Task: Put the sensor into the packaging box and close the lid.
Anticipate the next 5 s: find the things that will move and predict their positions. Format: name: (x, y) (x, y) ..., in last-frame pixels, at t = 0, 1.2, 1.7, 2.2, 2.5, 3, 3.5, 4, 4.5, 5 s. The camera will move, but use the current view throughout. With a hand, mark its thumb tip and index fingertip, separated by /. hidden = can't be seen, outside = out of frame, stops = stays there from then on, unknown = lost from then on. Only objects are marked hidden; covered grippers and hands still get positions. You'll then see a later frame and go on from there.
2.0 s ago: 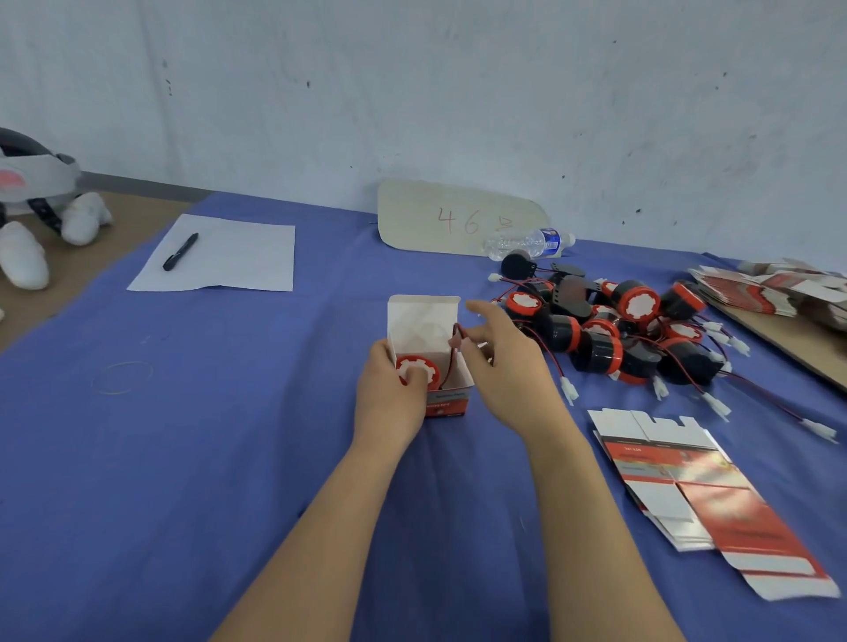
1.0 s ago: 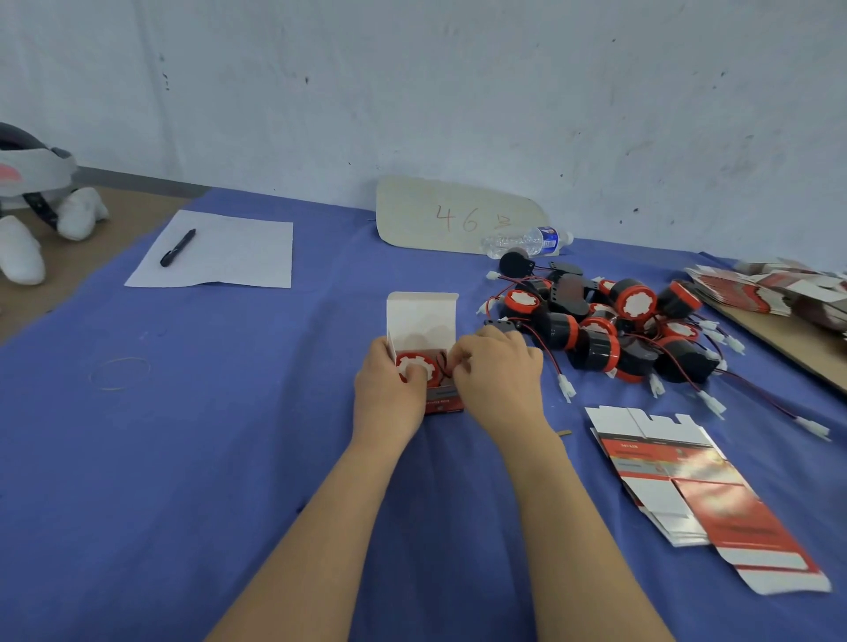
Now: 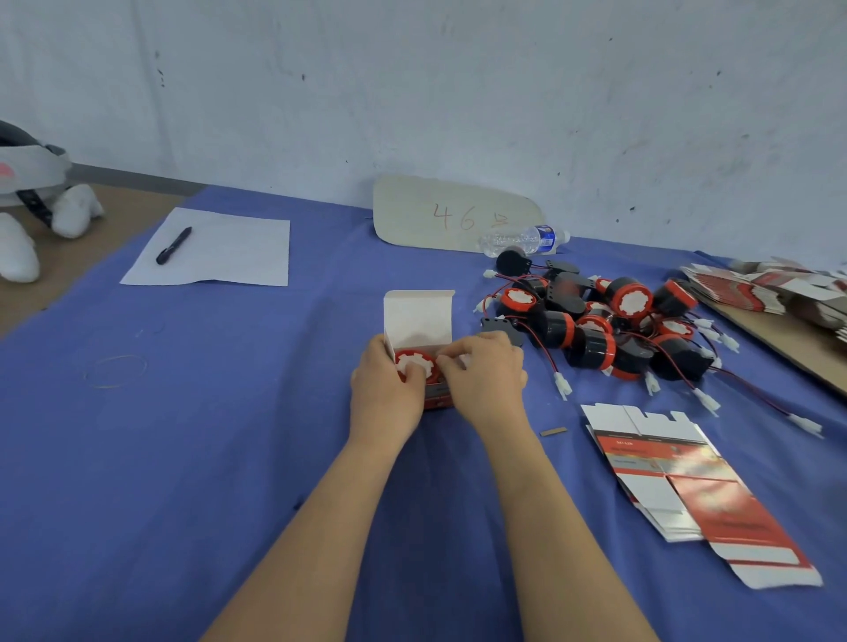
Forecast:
red and white packaging box: (423, 367) (435, 371) (426, 365) (428, 359) (429, 358) (420, 350) (426, 352) (431, 358) (433, 371) (433, 372)
left hand: (409, 360)/(402, 345) (421, 359)/(417, 336) (417, 351)/(391, 338) (429, 355)/(351, 312) (427, 347)/(351, 294) (429, 352)/(398, 338) (440, 357)/(396, 340) (440, 363)/(389, 337) (409, 330)/(429, 328) (400, 346)/(430, 339)
right hand: (445, 352)/(439, 353) (450, 357)/(449, 325) (431, 361)/(441, 333) (456, 332)/(447, 365) (453, 335)/(443, 345) (422, 326)/(421, 362) (426, 336)/(437, 368) (487, 319)/(477, 329) (441, 355)/(455, 316) (446, 370)/(444, 338)

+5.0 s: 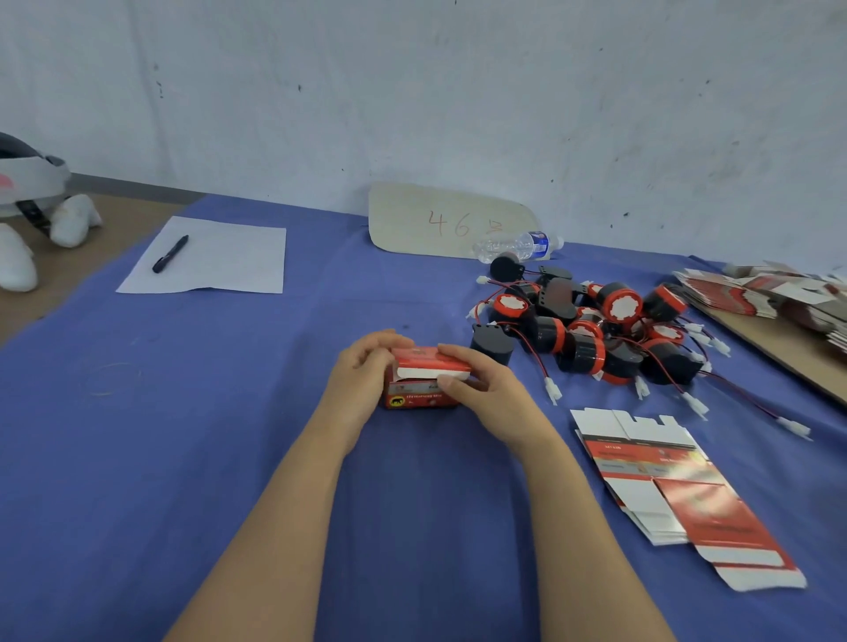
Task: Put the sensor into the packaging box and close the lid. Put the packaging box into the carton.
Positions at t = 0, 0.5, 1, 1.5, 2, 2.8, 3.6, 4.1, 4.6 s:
red and white packaging box: (423, 377) (421, 378) (419, 366) (415, 367) (520, 320) hidden hidden hidden hidden
red and white packaging box: (674, 488) (674, 488) (674, 488) (674, 488) (674, 488) (674, 488) (660, 334) (424, 320) (429, 342)
left hand: (390, 352)/(420, 345) (391, 358)/(422, 344) (391, 361)/(414, 341) (395, 357)/(361, 335) (495, 305)/(491, 271) outside (624, 311)/(595, 309) (394, 297)/(374, 311) (387, 316)/(402, 293)
right hand: (437, 375)/(434, 344) (435, 364)/(416, 344) (438, 364)/(432, 338) (444, 356)/(450, 354) (566, 327)/(561, 301) outside (702, 373)/(716, 354) (476, 314)/(456, 315) (450, 324)/(463, 299)

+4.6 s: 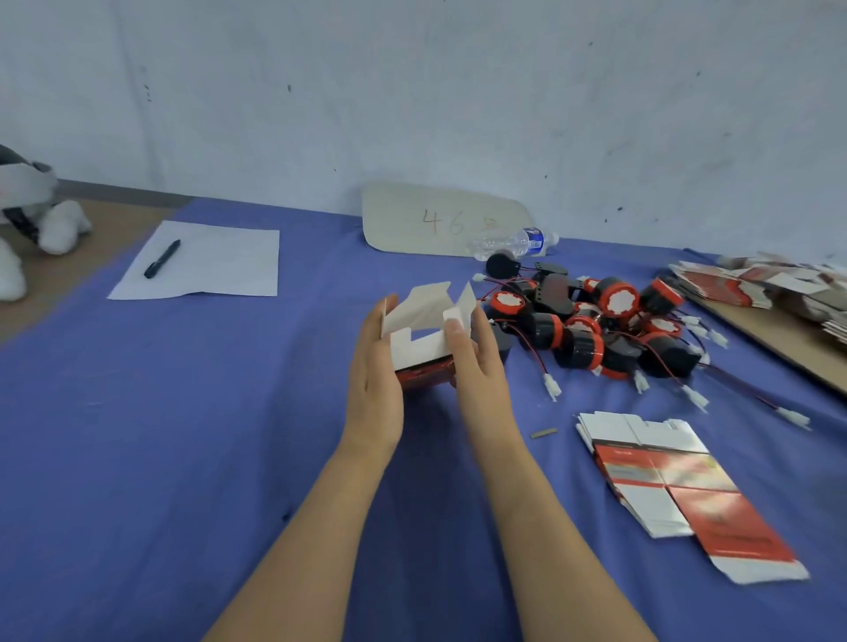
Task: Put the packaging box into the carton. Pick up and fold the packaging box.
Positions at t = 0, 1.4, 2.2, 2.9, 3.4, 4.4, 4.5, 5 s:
red and white packaging box: (426, 342) (414, 366) (424, 362) (431, 375) (441, 350) (433, 396) (432, 402) (409, 384)
left hand: (383, 316)/(398, 293) (373, 328)/(404, 311) (380, 327)/(415, 333) (416, 343)/(436, 348) (430, 356)/(417, 305) (405, 329)/(415, 347) (390, 324)/(410, 347) (341, 321)/(374, 353)
right hand: (447, 323)/(460, 298) (426, 340)/(402, 340) (441, 339)/(445, 308) (454, 343)/(460, 326) (440, 345)/(449, 331) (445, 334)/(469, 366) (453, 337)/(454, 342) (433, 345)/(450, 342)

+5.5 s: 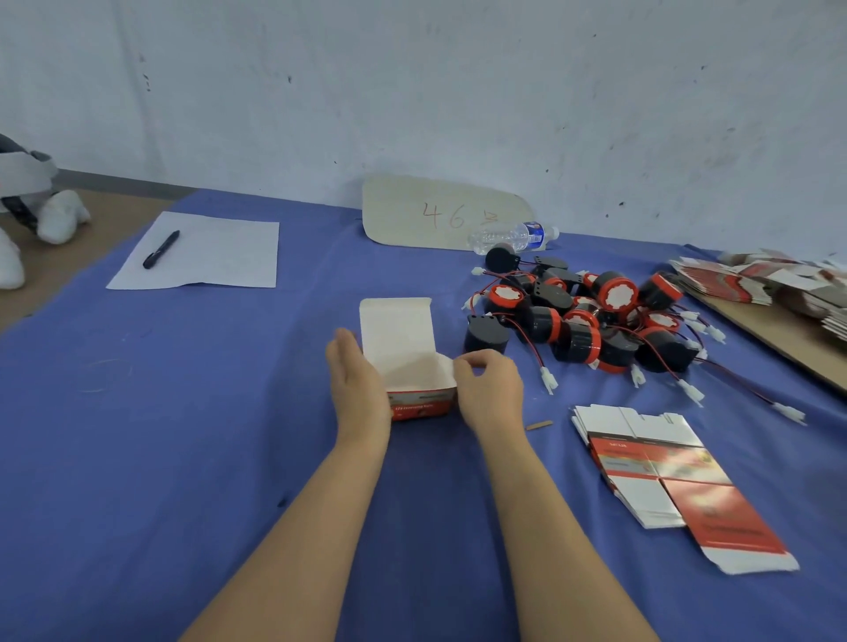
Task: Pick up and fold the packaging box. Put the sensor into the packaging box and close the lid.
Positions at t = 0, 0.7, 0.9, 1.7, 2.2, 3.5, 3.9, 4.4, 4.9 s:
red and white packaging box: (410, 371) (436, 350) (462, 333) (413, 336) (426, 356) (406, 350) (424, 363) (428, 365) (435, 370)
round red and black wired sensor: (486, 336) (486, 336) (482, 332) (472, 318) (490, 294) (393, 348) (408, 365) (411, 369) (415, 373)
left hand: (343, 333)/(365, 329) (387, 333)/(415, 340) (422, 312)/(387, 298) (436, 360)/(353, 307) (435, 390)/(412, 357) (410, 340)/(392, 345) (418, 359)/(405, 357) (421, 360)/(404, 355) (425, 364)/(408, 355)
right hand: (465, 361)/(457, 365) (473, 356)/(464, 354) (484, 355)/(483, 348) (475, 329)/(478, 301) (504, 298)/(542, 273) (409, 368)/(411, 375) (471, 331)/(467, 321) (490, 332)/(489, 319) (501, 326)/(499, 302)

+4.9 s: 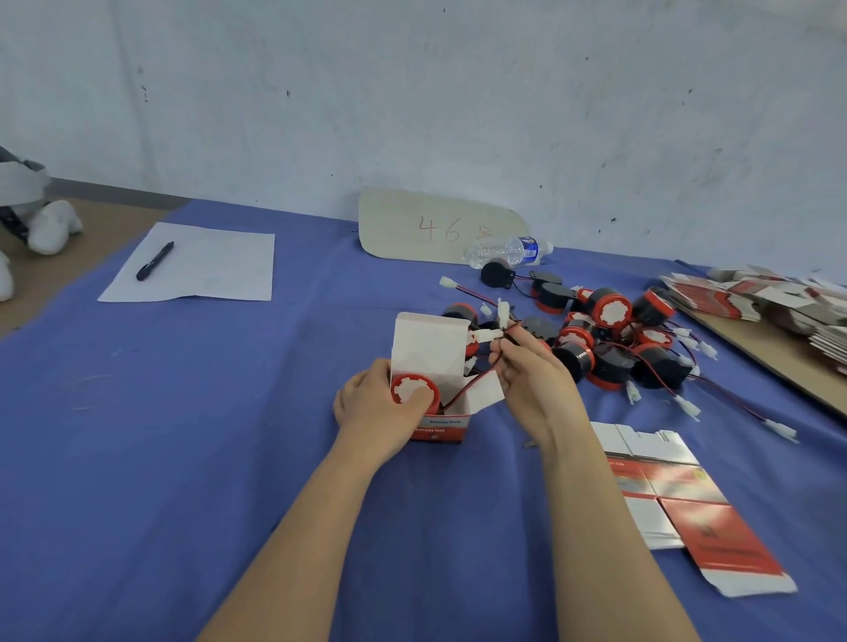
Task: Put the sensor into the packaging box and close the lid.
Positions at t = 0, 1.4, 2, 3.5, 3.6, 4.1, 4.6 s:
red and white packaging box: (434, 390) (435, 392) (434, 393) (400, 367) stops
round red and black wired sensor: (414, 393) (415, 396) (416, 396) hidden (370, 389) stops
left hand: (423, 382)/(406, 372) (425, 383)/(405, 372) (425, 384)/(405, 373) (456, 361)/(465, 319) (471, 371)/(473, 357) (437, 356)/(434, 367) (434, 360)/(438, 355)
right hand: (498, 344)/(497, 320) (507, 360)/(517, 330) (509, 337)/(496, 336) (497, 355)/(500, 357) (484, 357)/(487, 361) (473, 356)/(472, 351) (539, 322)/(529, 315)

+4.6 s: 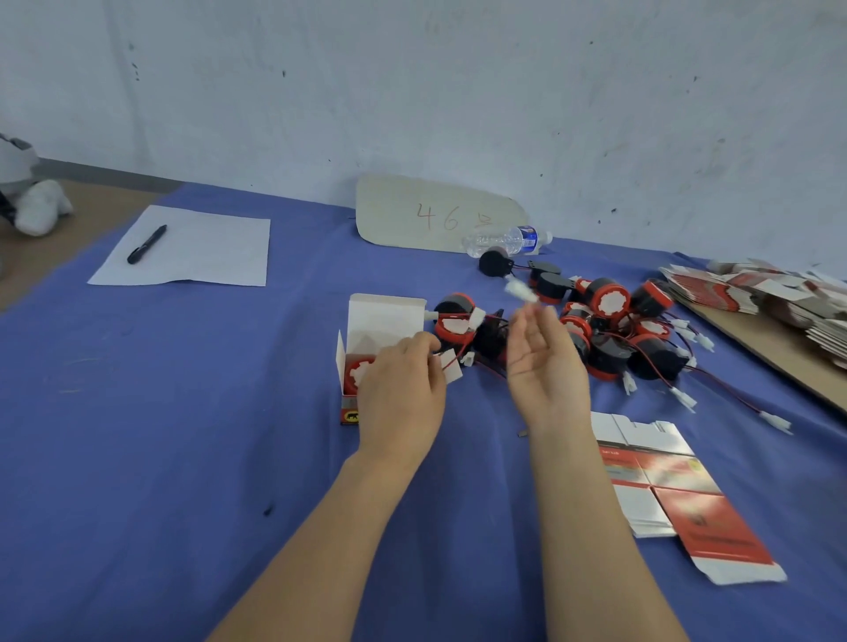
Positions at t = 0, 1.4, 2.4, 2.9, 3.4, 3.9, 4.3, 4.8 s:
red and white packaging box: (375, 364) (392, 365) (374, 355) (384, 363) (384, 363) (383, 365) (376, 363) (376, 360)
round red and black wired sensor: (359, 375) (377, 368) (362, 359) (370, 366) (373, 365) (370, 367) (364, 364) (360, 364)
left hand: (429, 347)/(433, 341) (362, 345)/(363, 339) (350, 338)/(354, 335) (358, 342)/(362, 340) (359, 343)/(364, 341) (354, 343)/(359, 341) (344, 344)/(350, 345) (345, 344)/(351, 344)
right hand: (536, 309)/(526, 302) (464, 331)/(457, 325) (397, 336)/(404, 365) (443, 312)/(436, 296) (423, 326)/(419, 312) (483, 334)/(469, 338) (491, 383)/(485, 391) (411, 330)/(403, 319)

